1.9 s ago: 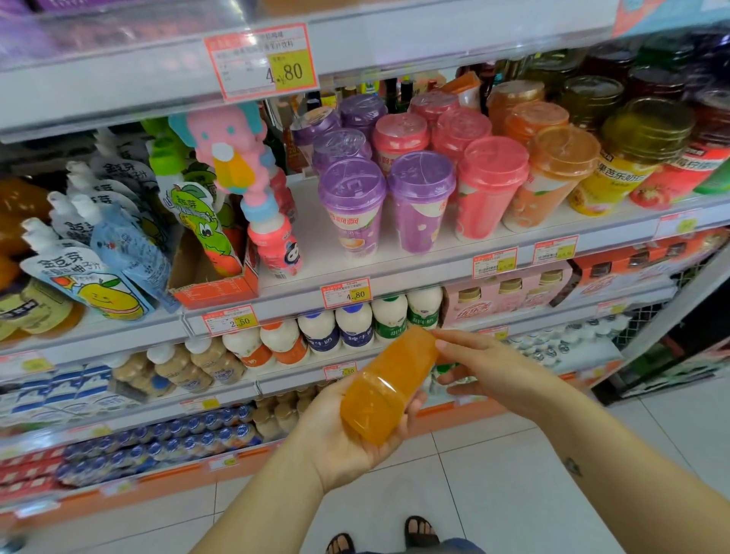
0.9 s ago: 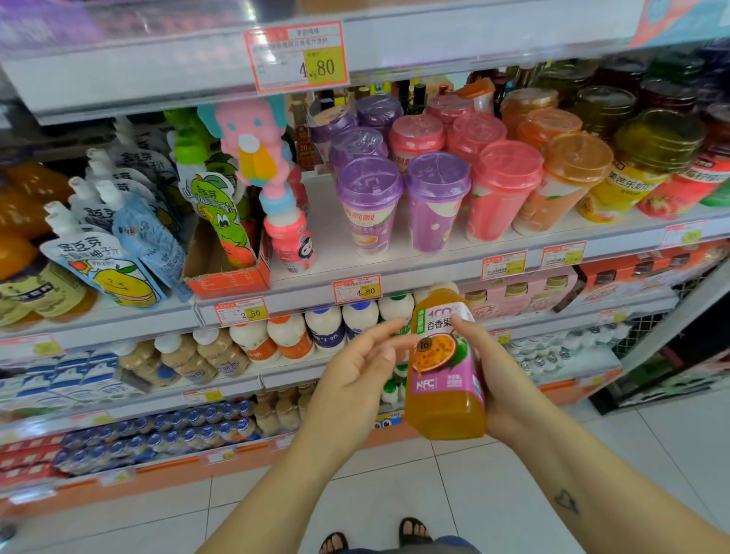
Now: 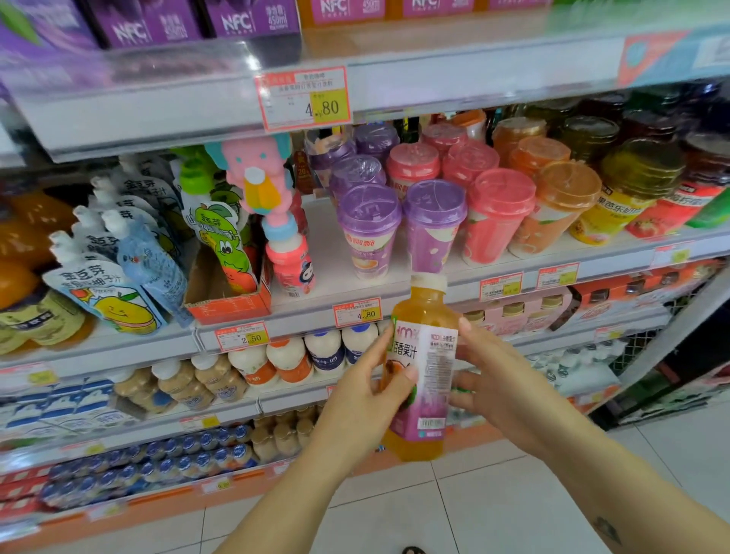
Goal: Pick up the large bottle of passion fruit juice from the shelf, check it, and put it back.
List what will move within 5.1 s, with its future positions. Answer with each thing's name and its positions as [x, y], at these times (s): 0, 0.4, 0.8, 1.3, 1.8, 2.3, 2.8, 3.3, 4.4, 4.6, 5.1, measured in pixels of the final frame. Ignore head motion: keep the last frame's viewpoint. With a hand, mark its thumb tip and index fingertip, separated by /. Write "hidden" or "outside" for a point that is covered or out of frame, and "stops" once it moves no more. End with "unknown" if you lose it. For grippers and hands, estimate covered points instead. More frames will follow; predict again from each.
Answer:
passion fruit juice bottle: [421, 368] [417, 278] [380, 68] hidden hidden hidden outside outside hidden hidden hidden
passion fruit juice bottle: hidden hidden hidden hidden hidden hidden hidden hidden hidden outside [364, 248]
left hand: [422, 364]/[405, 310] [423, 333]/[417, 230] [345, 185]/[336, 24] unknown
right hand: [450, 325]/[428, 324] [464, 237]/[432, 237] [460, 44]/[430, 70] unknown

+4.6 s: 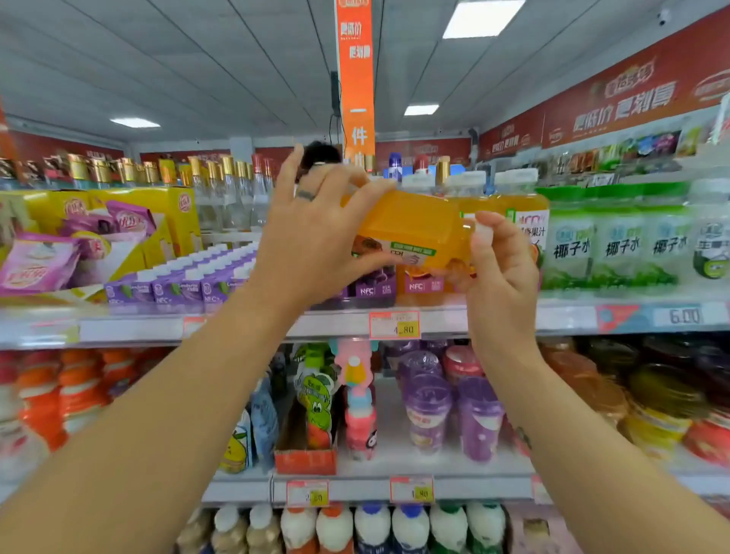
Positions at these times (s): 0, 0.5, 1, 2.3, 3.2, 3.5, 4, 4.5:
passion fruit juice bottle: [413, 232] [423, 418] [441, 550] outside [446, 521] [466, 547] outside [450, 537]
left hand: [408, 252]/[384, 179] [431, 445]/[395, 388] [447, 512]/[450, 541] [438, 536]/[445, 518] [436, 532]/[430, 481] [434, 528]/[443, 495] [437, 541]/[449, 535] [426, 527]/[436, 509]
right hand: [479, 225]/[472, 214] [469, 386]/[459, 376] [458, 471]/[441, 466] [468, 502]/[474, 466] [443, 498]/[450, 475] [460, 508]/[455, 497] [474, 505]/[455, 518] [466, 498]/[461, 487]

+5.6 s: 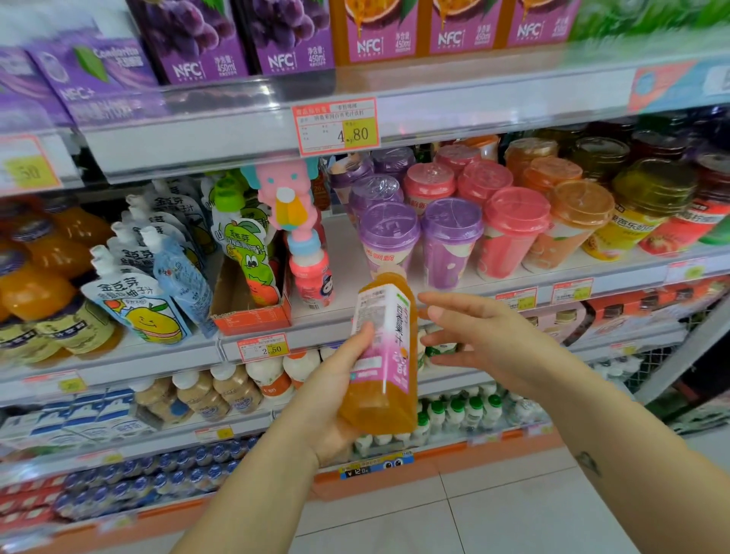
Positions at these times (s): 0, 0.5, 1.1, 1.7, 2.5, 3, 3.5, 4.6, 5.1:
passion fruit juice bottle: [382, 352] [416, 322] [426, 126] hidden outside outside hidden hidden hidden
passion fruit juice bottle: [463, 27] [463, 27] [463, 27] [463, 27] [463, 27] [463, 27] [463, 27] [496, 191] [442, 377]
left hand: [383, 324]/[404, 327] [420, 339]/[411, 269] [418, 201]/[404, 83] unknown
right hand: [423, 312]/[410, 297] [424, 286]/[427, 261] [517, 65]/outside unknown

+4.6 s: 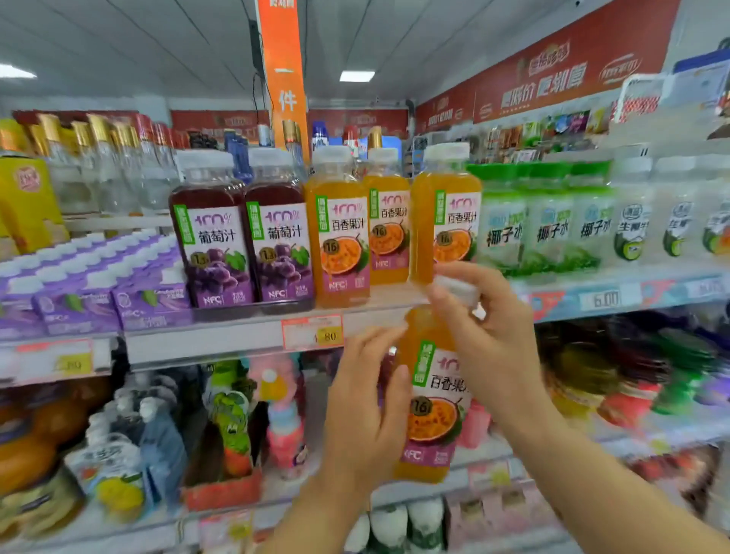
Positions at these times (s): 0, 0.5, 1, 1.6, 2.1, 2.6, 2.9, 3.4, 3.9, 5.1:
passion fruit juice bottle: [433, 383] outside outside outside outside outside outside outside outside outside
left hand: [403, 358]/[414, 319] [402, 539]/[401, 507] outside outside [397, 547]/[399, 519] outside/[403, 540] outside outside/[401, 512] [402, 551]/[420, 549] [391, 541]/[410, 547]
right hand: [429, 287]/[429, 272] [418, 458]/[418, 446] [448, 546]/outside outside [420, 545]/[406, 534] outside/[425, 543] outside [432, 528]/[418, 508] [419, 512]/[416, 503] [419, 475]/[413, 458]

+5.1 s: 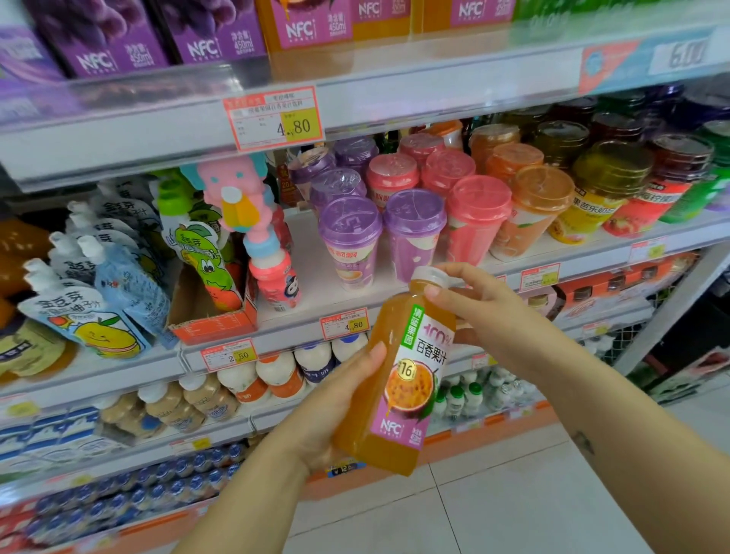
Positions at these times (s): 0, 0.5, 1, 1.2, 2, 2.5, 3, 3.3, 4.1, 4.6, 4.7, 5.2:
passion fruit juice bottle: [399, 375] [372, 205] outside outside outside stops
passion fruit juice bottle: [382, 14] [382, 14] [382, 14] hidden hidden hidden outside hidden [387, 149] [402, 362] [409, 377] [425, 403]
left hand: [397, 348]/[414, 352] [384, 182]/[368, 123] outside outside outside outside outside outside [383, 196]/[332, 58] [411, 376]/[388, 365] [389, 370]/[404, 379] [389, 401]/[415, 407]
right hand: [424, 289]/[416, 275] [447, 29]/outside unknown

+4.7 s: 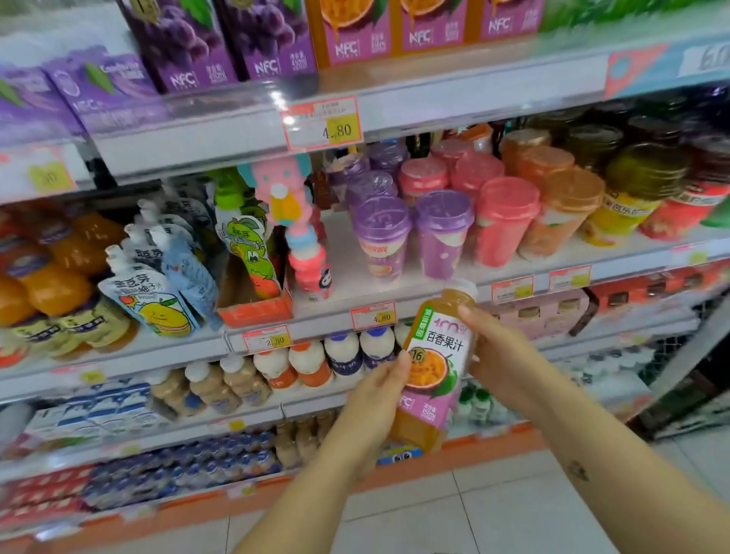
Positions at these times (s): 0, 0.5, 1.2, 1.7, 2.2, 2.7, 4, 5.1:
passion fruit juice bottle: [433, 368] [445, 389] [429, 376] [438, 387] [433, 368] [464, 378] [441, 271] outside
left hand: [415, 351]/[428, 364] [414, 385]/[438, 392] [422, 359]/[446, 364] [423, 370]/[432, 352] [419, 356]/[418, 334] [423, 346]/[443, 329] [416, 317]/[397, 256] outside
right hand: [454, 312]/[431, 310] [462, 336]/[428, 339] [447, 317]/[433, 302] [448, 321]/[455, 306] [452, 329]/[454, 304] [469, 327]/[440, 344] [503, 212]/[492, 202] unknown

